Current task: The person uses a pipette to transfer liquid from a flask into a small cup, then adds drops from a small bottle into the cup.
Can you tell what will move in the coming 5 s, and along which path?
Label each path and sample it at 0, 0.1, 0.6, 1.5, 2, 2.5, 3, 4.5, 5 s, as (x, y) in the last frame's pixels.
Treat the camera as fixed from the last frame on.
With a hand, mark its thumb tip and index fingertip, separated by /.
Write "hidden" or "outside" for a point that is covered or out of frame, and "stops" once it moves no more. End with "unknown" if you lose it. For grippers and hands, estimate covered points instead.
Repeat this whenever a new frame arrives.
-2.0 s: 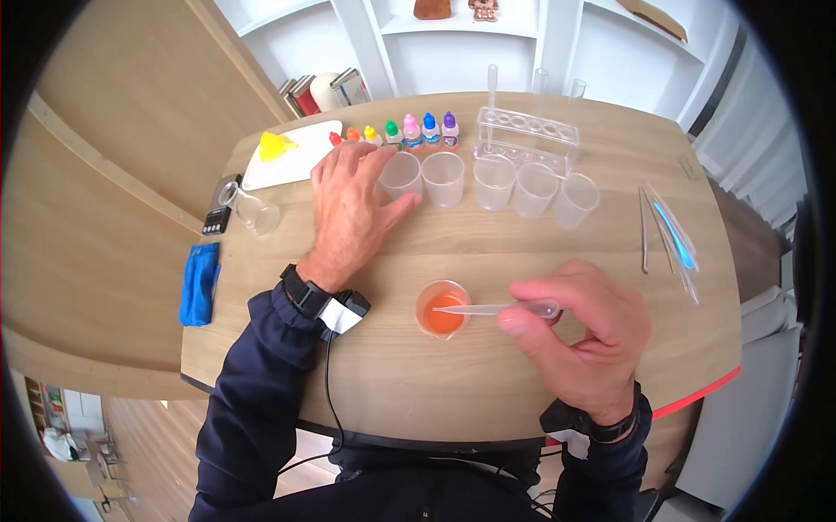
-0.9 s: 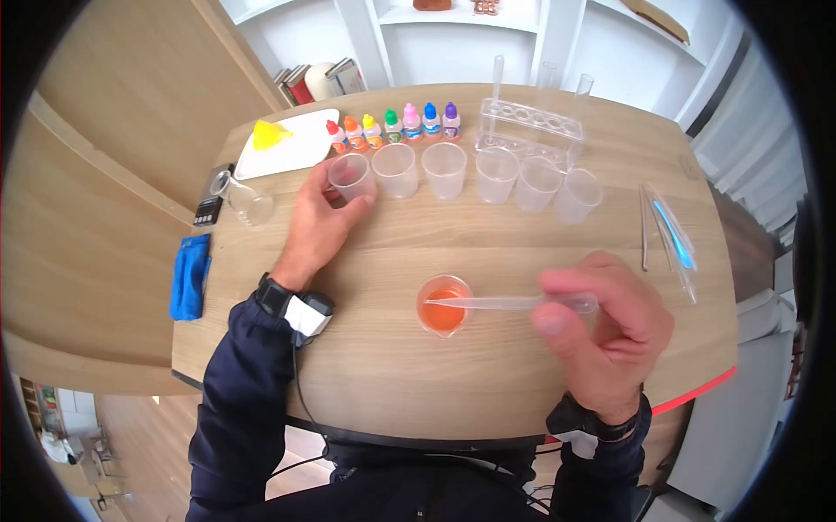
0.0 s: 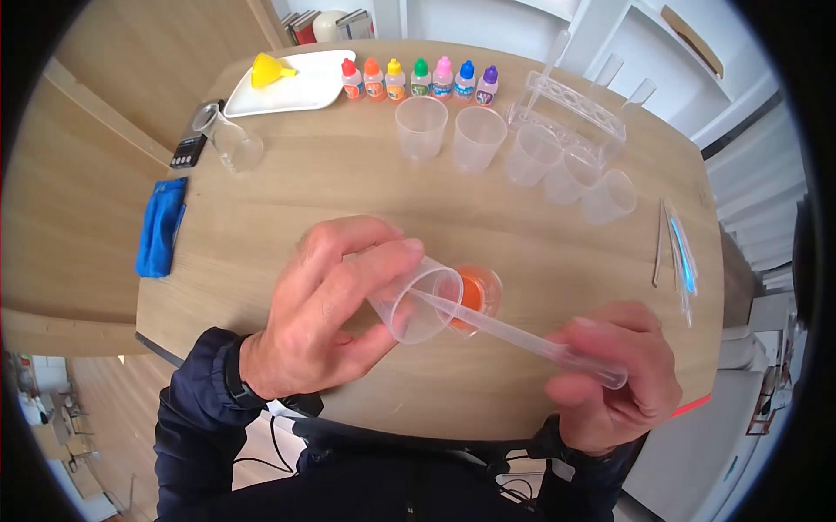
clear plastic pipette: (517, 337) (512, 335) (499, 334) (542, 323) (512, 333) (487, 332) (490, 333) (482, 333) (479, 332)
translucent plastic cup: (411, 298) (414, 306) (415, 310) (385, 247) (405, 284) (415, 308) stops
left hand: (401, 306)/(407, 246) (398, 305)/(410, 255) (402, 307)/(412, 262) (371, 265)/(372, 199) (389, 293)/(393, 231) (398, 310)/(410, 259) stops
right hand: (508, 391)/(568, 327) (493, 383)/(550, 328) (484, 380)/(534, 333) (574, 366)/(617, 317) (528, 406)/(586, 325) (474, 376)/(517, 338) (468, 385)/(520, 324) (463, 382)/(507, 329) (464, 385)/(506, 334)

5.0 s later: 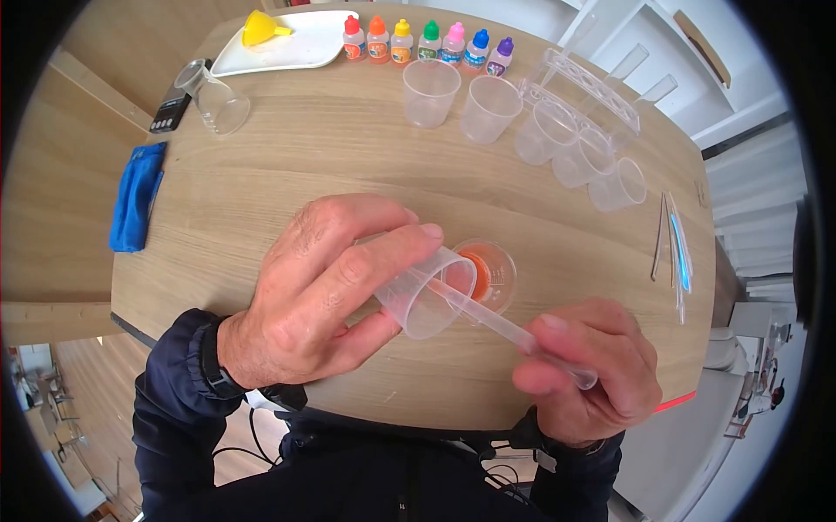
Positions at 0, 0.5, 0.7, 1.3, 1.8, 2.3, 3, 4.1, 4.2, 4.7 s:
clear plastic pipette: (500, 324) (553, 324) (590, 315) (526, 330) (494, 327) (562, 333) (534, 333) (577, 317) (595, 314) (492, 332)
translucent plastic cup: (423, 290) (420, 276) (403, 243) (419, 276) (422, 290) (417, 265) (419, 279) (408, 253) (412, 256) (428, 302)
left hand: (398, 292)/(425, 233) (394, 280)/(415, 217) (387, 263)/(394, 187) (399, 282)/(414, 214) (402, 293)/(424, 232) (389, 276)/(408, 208) (399, 286)/(416, 219) (390, 267)/(402, 196) (392, 269)/(404, 201) (399, 304)/(427, 251)
right hand: (478, 382)/(534, 327) (549, 413)/(623, 323) (609, 371)/(656, 304) (521, 404)/(584, 328) (479, 378)/(527, 336) (573, 424)/(637, 337) (531, 402)/(595, 334) (630, 373)/(658, 308) (643, 393)/(672, 312) (482, 396)/(539, 342)

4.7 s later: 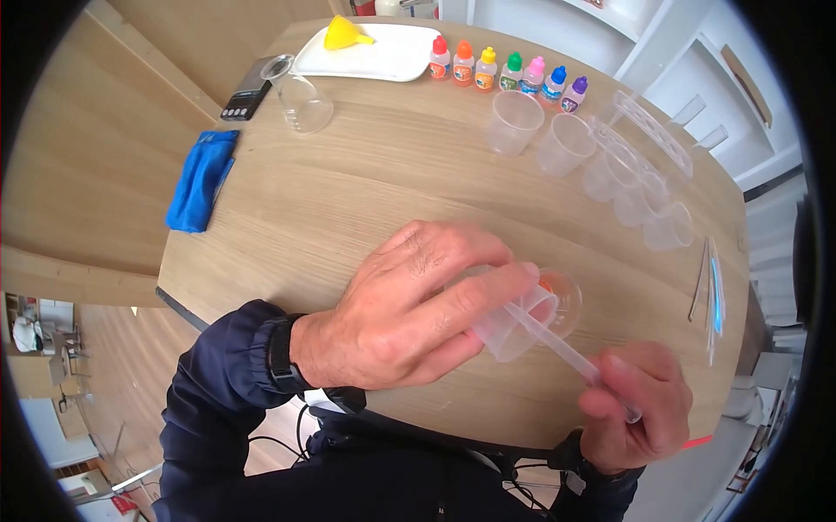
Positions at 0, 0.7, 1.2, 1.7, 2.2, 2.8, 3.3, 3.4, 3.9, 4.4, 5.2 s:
clear plastic pipette: (564, 350) (631, 339) (588, 354) (596, 366) (636, 346) (664, 322) (644, 301) (641, 297) (626, 280) (602, 294) (695, 205)
translucent plastic cup: (511, 318) (499, 270) (515, 318) (514, 319) (447, 176) (424, 121) (448, 103) stops
left hand: (479, 318)/(520, 273) (467, 284)/(499, 221) (484, 318)/(521, 267) (484, 318)/(520, 266) (443, 215)/(438, 143) (431, 147)/(412, 98) (458, 132)/(436, 82) (458, 135)/(434, 82) (454, 143)/(438, 86) (451, 144)/(440, 90) (440, 141)/(433, 87)
right hand: (547, 406)/(603, 360) (665, 388)/(691, 341) (565, 415)/(626, 362) (579, 430)/(638, 368) (674, 384)/(691, 347) (708, 329)/(704, 303) (707, 295)/(685, 277) (706, 294)/(683, 274) (686, 274)/(665, 264) (678, 289)/(659, 279) (721, 257)/(716, 238)

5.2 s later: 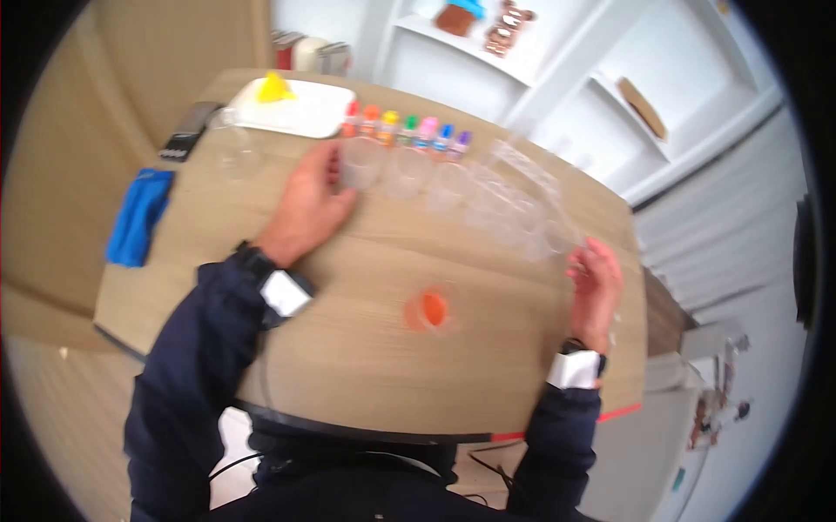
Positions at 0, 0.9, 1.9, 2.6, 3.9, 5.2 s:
clear plastic pipette: (564, 219) (568, 222) (562, 225) (560, 225) (595, 230) (472, 299)
small beaker of orange liquid: (432, 308) (432, 308) (432, 308) (432, 308) (427, 299) (415, 287)
clear conical flask: (235, 147) (235, 147) (473, 239) (479, 287) stops
left hand: (349, 189)/(345, 145) (234, 123)/(195, 104) (474, 253)/(489, 209) (479, 301)/(498, 277) (418, 332)/(440, 277) (405, 309)/(434, 251)
right hand: (593, 253)/(587, 241) (597, 259)/(587, 244) (594, 259)/(581, 246) (592, 259)/(579, 246) (626, 277)/(615, 255) (482, 317)/(505, 297)

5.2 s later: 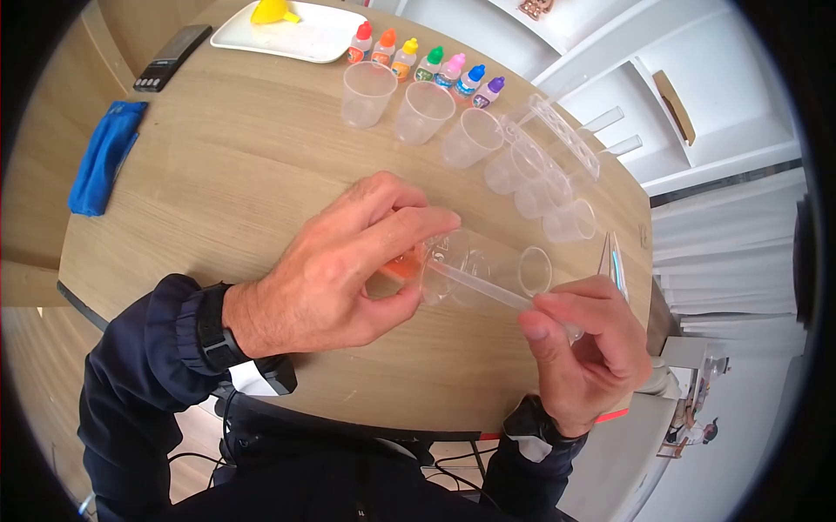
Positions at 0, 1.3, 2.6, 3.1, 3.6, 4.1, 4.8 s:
clear plastic pipette: (496, 292) (601, 294) (509, 308) (593, 313) (605, 298) (555, 328) (501, 315)
small beaker of orange liquid: (421, 262) (421, 248) hidden (426, 269) (426, 268) (426, 270) (432, 283)
right hand: (505, 317)/(542, 298) (662, 310)/(651, 301) (507, 331)/(548, 303) (673, 346)/(659, 305) (663, 320)/(652, 312) (599, 359)/(615, 322) (494, 333)/(537, 307)

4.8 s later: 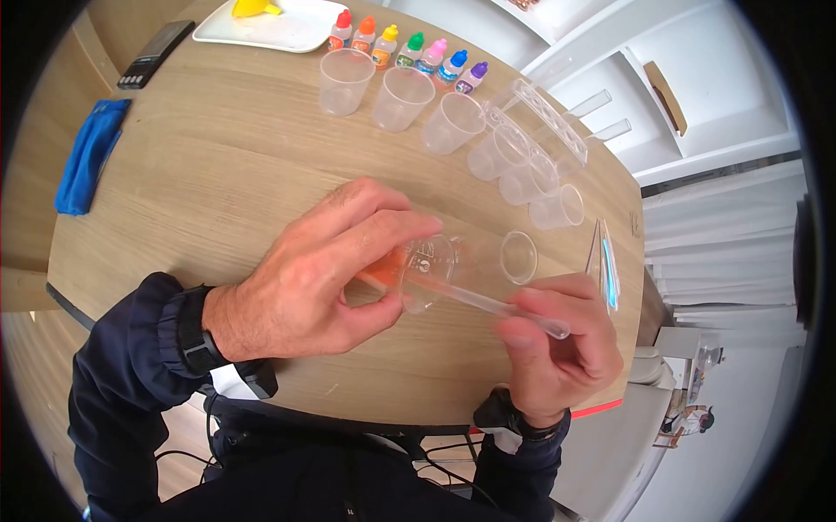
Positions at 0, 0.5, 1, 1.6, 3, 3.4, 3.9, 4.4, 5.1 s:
clear plastic pipette: (483, 303) (608, 292) (600, 286) (479, 304) (602, 291) (498, 316) (474, 303) (568, 309) (609, 295)
right hand: (477, 322)/(521, 293) (691, 330)/(670, 294) (666, 322)/(654, 298) (468, 327)/(515, 300) (666, 326)/(654, 306) (489, 348)/(549, 311) (467, 325)/(514, 300) (649, 352)/(638, 302) (675, 339)/(662, 311)

